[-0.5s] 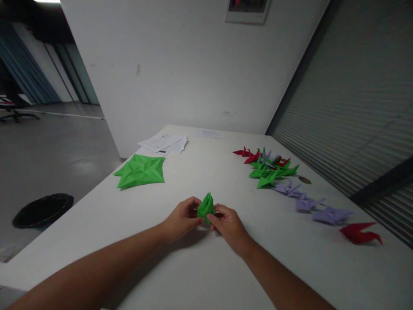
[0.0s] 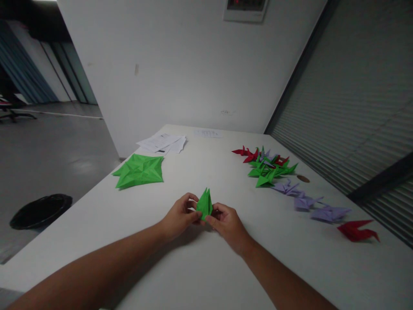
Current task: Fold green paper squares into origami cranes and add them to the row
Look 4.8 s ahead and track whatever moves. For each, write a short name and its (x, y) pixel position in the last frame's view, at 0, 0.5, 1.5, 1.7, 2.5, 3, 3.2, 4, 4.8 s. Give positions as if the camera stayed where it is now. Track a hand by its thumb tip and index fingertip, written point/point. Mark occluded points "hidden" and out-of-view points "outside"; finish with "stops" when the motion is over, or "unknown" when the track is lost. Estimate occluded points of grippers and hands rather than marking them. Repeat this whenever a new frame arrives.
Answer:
green origami crane: (205, 205) (205, 204) (207, 203) (208, 203) (213, 208) (213, 206) (211, 207) (212, 210) (208, 206)
left hand: (206, 213)/(199, 204) (204, 210)/(196, 203) (207, 214)/(199, 210) (208, 217)/(201, 212) (207, 218)/(206, 212) (205, 215)/(207, 212) (202, 214)/(206, 212) (203, 214)/(207, 213) (206, 216)/(198, 211)
right hand: (203, 216)/(206, 216) (205, 215)/(208, 218) (208, 211)/(215, 211) (208, 213)/(209, 214) (205, 219)/(201, 215) (207, 215)/(202, 214) (206, 216)/(202, 218) (208, 219)/(201, 214) (208, 214)/(216, 210)

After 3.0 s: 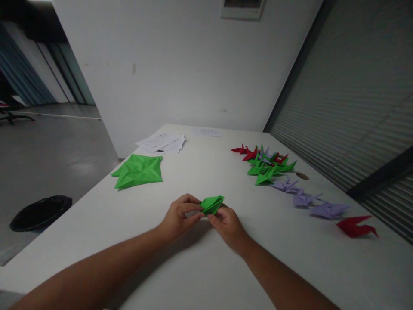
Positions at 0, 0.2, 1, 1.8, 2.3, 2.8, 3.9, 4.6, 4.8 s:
green origami crane: (212, 205) (210, 206) (211, 209) (207, 205) (204, 207) (207, 220) stops
left hand: (204, 214)/(206, 210) (201, 212)/(205, 211) (202, 212)/(206, 212) (205, 215)/(197, 210) (205, 219)/(198, 217) (199, 222)/(205, 216) (203, 223)/(207, 226) (206, 223)/(203, 222) (205, 222)/(204, 219)
right hand: (206, 214)/(201, 213) (205, 214)/(201, 216) (207, 218)/(200, 212) (207, 213)/(215, 209) (205, 214)/(206, 214) (213, 217)/(205, 219) (211, 219)/(206, 226) stops

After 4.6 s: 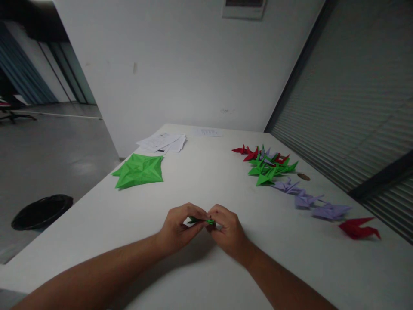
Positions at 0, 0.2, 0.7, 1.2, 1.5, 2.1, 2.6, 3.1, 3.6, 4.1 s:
green origami crane: (208, 222) (209, 222) (205, 210) (205, 213) (206, 212) (206, 205) (205, 204) (206, 205) (205, 207) (205, 208)
left hand: (206, 224)/(203, 222) (206, 223)/(204, 219) (206, 221)/(201, 206) (206, 220)/(199, 215) (205, 222)/(200, 217) (204, 220)/(200, 214) (207, 217)/(198, 204) (204, 213)/(198, 205) stops
right hand: (209, 223)/(207, 229) (208, 222)/(208, 229) (209, 211)/(213, 218) (208, 211)/(213, 218) (210, 210)/(214, 217) (208, 214)/(211, 219) (211, 214)/(211, 206) (214, 212)/(209, 215) (216, 216)/(205, 211) (212, 215)/(209, 212)

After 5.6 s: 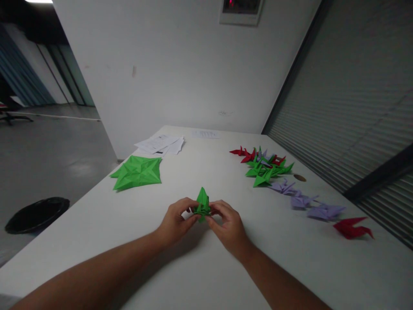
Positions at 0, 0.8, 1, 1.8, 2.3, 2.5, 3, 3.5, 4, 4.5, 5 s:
green origami crane: (203, 207) (202, 212) (203, 213) (201, 227) (200, 227) (198, 230) (195, 232) (196, 230) (193, 230) stops
left hand: (199, 215)/(202, 209) (201, 214)/(200, 213) (203, 215)/(198, 217) (207, 222)/(205, 221) (205, 223)/(204, 220) (206, 226)/(204, 222) (208, 227)/(205, 228) (206, 219)/(205, 222) (204, 214)/(203, 218) (202, 211)/(199, 217) (202, 211)/(198, 219)
right hand: (208, 216)/(205, 208) (207, 214)/(207, 217) (206, 214)/(210, 221) (213, 215)/(212, 201) (213, 214)/(210, 212) (212, 215)/(209, 214) (212, 219)/(210, 225) (210, 219)/(204, 218) (207, 219)/(202, 218) (201, 217)/(203, 221) (200, 215)/(204, 222)

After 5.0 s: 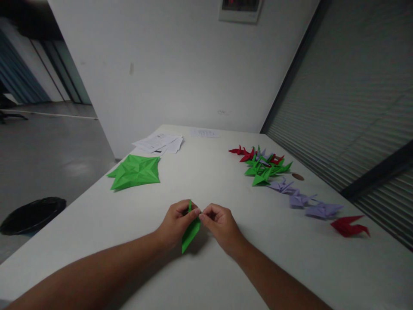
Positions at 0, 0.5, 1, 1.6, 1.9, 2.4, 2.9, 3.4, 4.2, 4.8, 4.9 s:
green origami crane: (192, 228) (192, 228) (192, 227) (192, 223) (200, 215) (201, 212) stops
left hand: (201, 210)/(197, 218) (202, 209)/(199, 216) (203, 210)/(200, 215) (202, 209)/(199, 209) (201, 208)/(201, 206) (201, 207)/(198, 205) (200, 208)/(200, 200) (198, 205)/(198, 199) (197, 205)/(191, 202) (197, 205)/(193, 203) (197, 206)/(194, 205)
right hand: (199, 214)/(204, 221) (199, 213)/(203, 219) (199, 213)/(202, 218) (203, 210)/(204, 217) (209, 204)/(210, 211) (208, 205)/(208, 208) (202, 212)/(205, 201) (200, 215)/(204, 202) (198, 220)/(200, 206) (199, 220)/(200, 201) (199, 221)/(200, 201)

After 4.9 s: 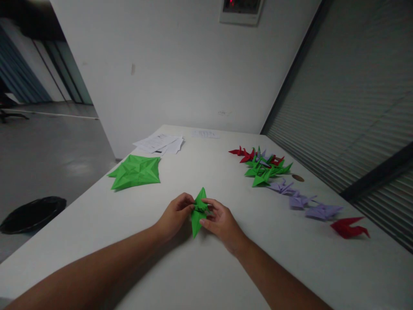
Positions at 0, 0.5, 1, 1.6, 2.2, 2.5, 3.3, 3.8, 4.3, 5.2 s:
left hand: (197, 207)/(195, 206) (188, 217)/(199, 207) (190, 220)/(198, 215) (191, 223)/(196, 212) (190, 217)/(196, 211) (195, 215)/(196, 205) (197, 212)/(191, 209) (198, 209)/(194, 208) (200, 212)/(194, 209) (198, 217)/(195, 211)
right hand: (199, 221)/(201, 202) (200, 224)/(200, 205) (200, 223)/(198, 208) (201, 227)/(198, 209) (202, 222)/(198, 211) (203, 218)/(201, 208) (202, 212)/(204, 206) (203, 211)/(205, 206) (203, 213)/(205, 207) (203, 222)/(203, 209)

